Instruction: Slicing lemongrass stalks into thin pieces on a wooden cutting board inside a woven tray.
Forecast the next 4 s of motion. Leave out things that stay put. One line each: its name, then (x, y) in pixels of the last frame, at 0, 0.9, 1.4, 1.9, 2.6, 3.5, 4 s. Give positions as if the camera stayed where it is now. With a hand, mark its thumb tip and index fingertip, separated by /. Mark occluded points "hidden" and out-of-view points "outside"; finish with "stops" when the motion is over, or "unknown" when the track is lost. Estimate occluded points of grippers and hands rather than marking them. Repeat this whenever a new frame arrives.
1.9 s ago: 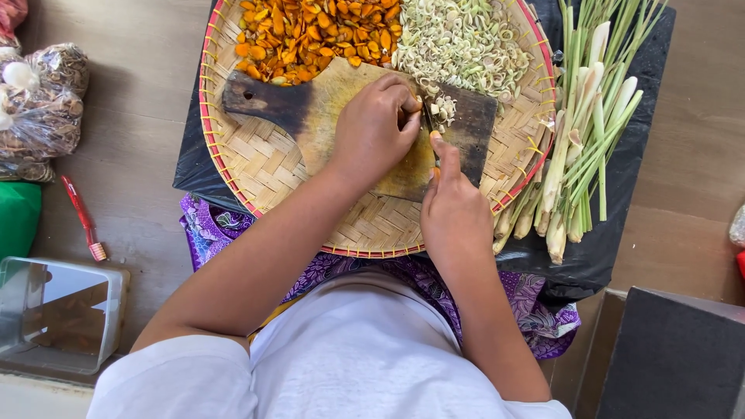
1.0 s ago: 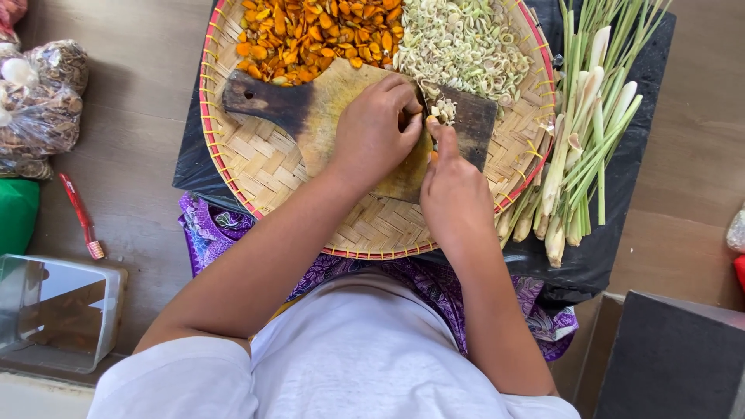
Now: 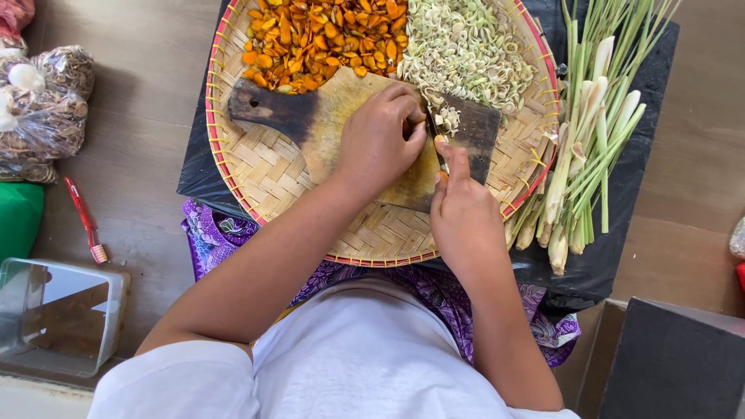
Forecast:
small knife with wooden handle: (441, 157) (447, 166) (437, 139) (447, 168) (441, 157) (464, 166) (462, 165)
short lemongrass stub: (420, 113) (421, 112) (420, 110) (421, 113) (421, 112) (435, 116) (433, 115)
left hand: (419, 124)/(414, 128) (420, 125)/(415, 125) (416, 122)/(415, 126) (414, 122)/(414, 129) (414, 123)/(413, 126) (424, 122)/(431, 114) (425, 125)/(436, 107)
right hand: (445, 179)/(441, 153) (449, 181)/(446, 150) (441, 165)/(445, 130) (451, 189)/(451, 150) (444, 182)/(448, 145) (467, 186)/(464, 154) (464, 179)/(456, 148)

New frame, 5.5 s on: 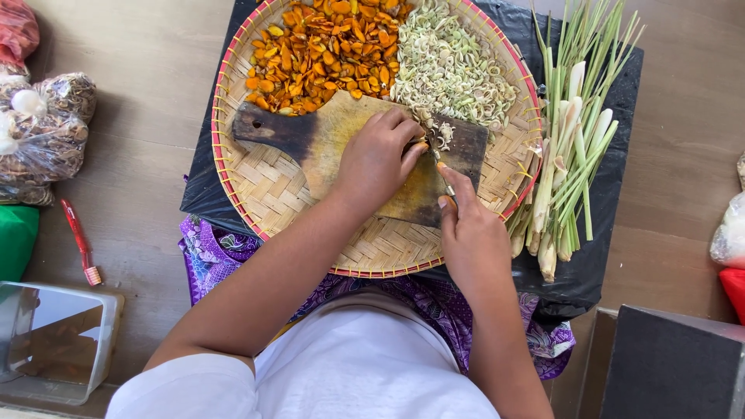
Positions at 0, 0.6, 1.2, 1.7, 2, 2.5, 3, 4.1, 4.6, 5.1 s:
small knife with wooden handle: (448, 187) (445, 186) (443, 189) (438, 190) (439, 189) (434, 187) (431, 179) (432, 187) (431, 177) (449, 194)
right hand: (448, 202)/(442, 171) (445, 202)/(441, 168) (441, 205)/(440, 173) (437, 204)/(434, 173) (439, 202)/(437, 169) (435, 206)/(433, 175) (434, 193)/(432, 170) (434, 205)/(430, 176) (434, 189)/(430, 166) (456, 209)/(451, 179)

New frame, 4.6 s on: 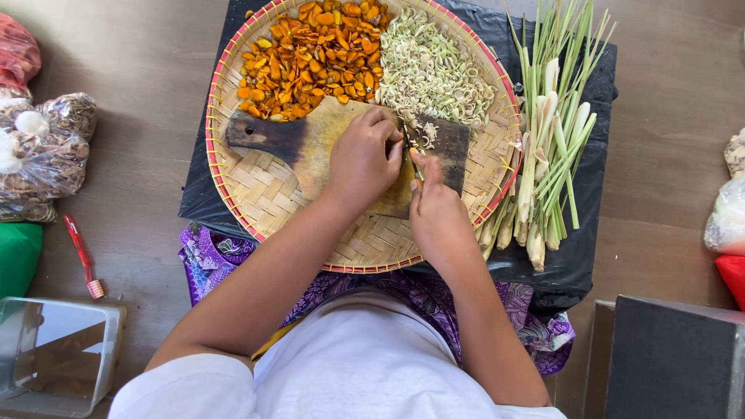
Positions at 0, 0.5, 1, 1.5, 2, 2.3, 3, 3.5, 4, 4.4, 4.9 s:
small knife with wooden handle: (417, 172) (434, 187) (418, 186) (417, 176) (427, 190) (422, 183) (413, 169) (429, 196) (424, 185) (419, 181) (426, 181)
right hand: (420, 184)/(415, 162) (441, 201)/(435, 173) (423, 199)/(416, 173) (420, 186)/(414, 166) (434, 202)/(425, 178) (427, 196)/(419, 170) (418, 179)/(413, 161) (433, 205)/(428, 184) (430, 196)/(419, 169) (421, 194)/(414, 171) (421, 202)/(414, 171)

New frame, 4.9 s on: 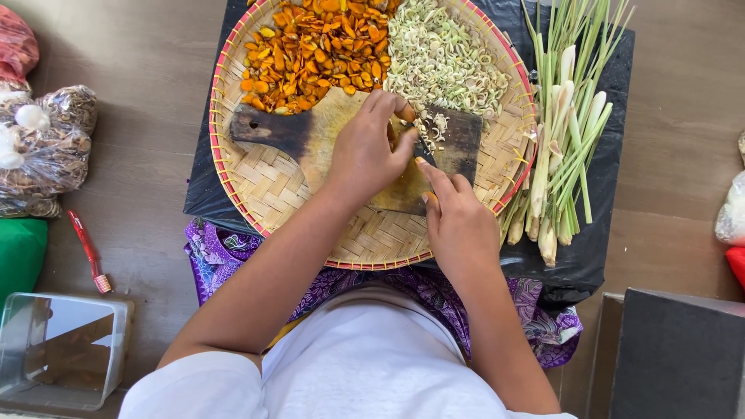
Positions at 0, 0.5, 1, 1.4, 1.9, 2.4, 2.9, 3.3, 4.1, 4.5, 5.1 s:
small knife with wooden handle: (433, 175) (420, 193) (422, 203) stops
handful of lemongrass slices: (432, 128) (432, 128) (429, 127) (434, 112) (448, 42) (446, 32) hidden hidden hidden hidden hidden
left hand: (412, 135)/(405, 125) (401, 128)/(404, 121) (412, 145)/(414, 101) (424, 125)/(419, 113) (433, 49)/(438, 41) (429, 21)/(454, 10) (406, 122)/(414, 125) (421, 47)/(427, 41) (405, 129)/(414, 121) (401, 163)/(403, 152) (455, 218)/(477, 171)
right hand: (429, 196)/(422, 164) (419, 206)/(415, 178) (431, 157)/(447, 113) (436, 134)/(437, 114) (460, 59)/(453, 46) (463, 49)/(455, 38) (461, 130)/(440, 118) (463, 78)/(441, 47) (436, 136)/(424, 129) (418, 198)/(423, 168) (504, 199)/(497, 173)

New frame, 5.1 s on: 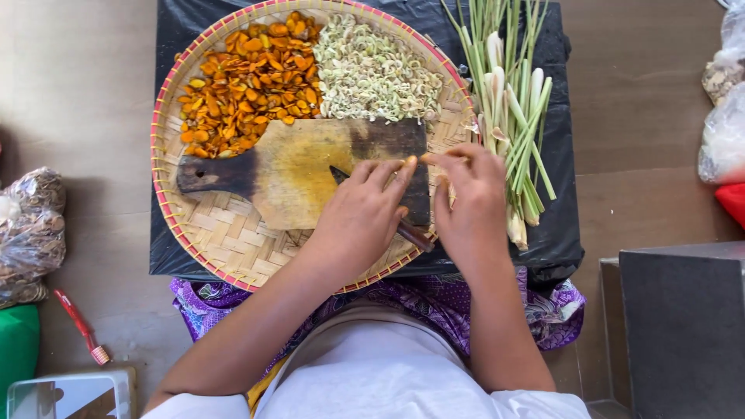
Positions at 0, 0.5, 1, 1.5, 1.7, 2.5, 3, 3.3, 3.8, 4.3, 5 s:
pale green lemongrass stalk: hidden hidden hidden hidden hidden hidden (548, 106) (551, 78) (535, 78) (441, 69) (378, 79)
left hand: (402, 210)/(411, 161) (483, 206)/(505, 182) (510, 209)/(522, 194) (542, 217)/(558, 205) (531, 172)/(569, 152) (540, 176)/(536, 159) (535, 172)/(531, 156) (527, 161)/(532, 136) (520, 157)/(521, 135) (450, 148)/(464, 118) (407, 135)/(375, 92)
right hand: (442, 182)/(427, 160) (520, 164)/(527, 139) (543, 164)/(539, 139) (534, 157)/(529, 128) (569, 160)/(559, 126) (543, 186)/(551, 161) (557, 165)/(561, 152) (556, 146)/(569, 105) (550, 133)/(544, 106) (490, 150)/(492, 109) (405, 174)/(402, 136)

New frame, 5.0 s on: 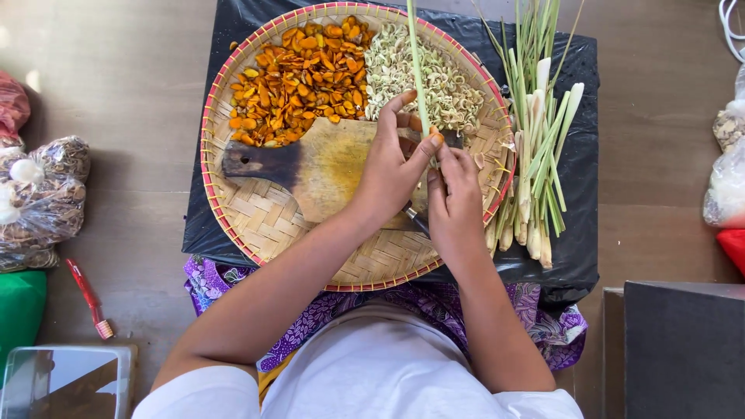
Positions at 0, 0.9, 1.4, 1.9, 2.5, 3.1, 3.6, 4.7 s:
pale green lemongrass stalk: (418, 81) (406, 103) (333, 86) (374, 101) (379, 104) (380, 108) (371, 103) (385, 103)
thin yellowish lemongrass sheath: hidden (450, 88) (506, 106) (543, 137) (528, 124) hidden hidden hidden
left hand: (437, 137)/(411, 94) (422, 131)/(438, 131) (334, 90)/(356, 94) (375, 103)/(392, 109) (384, 109)/(400, 114) (385, 112)/(402, 115) (379, 112)/(402, 107) (399, 120)/(413, 127)
right hand: (432, 173)/(434, 137) (455, 158)/(447, 159) (518, 148)/(510, 145) (560, 184)/(569, 151) (525, 182)/(524, 144) (527, 175)/(537, 139) (434, 181)/(437, 160) (445, 193)/(445, 183)

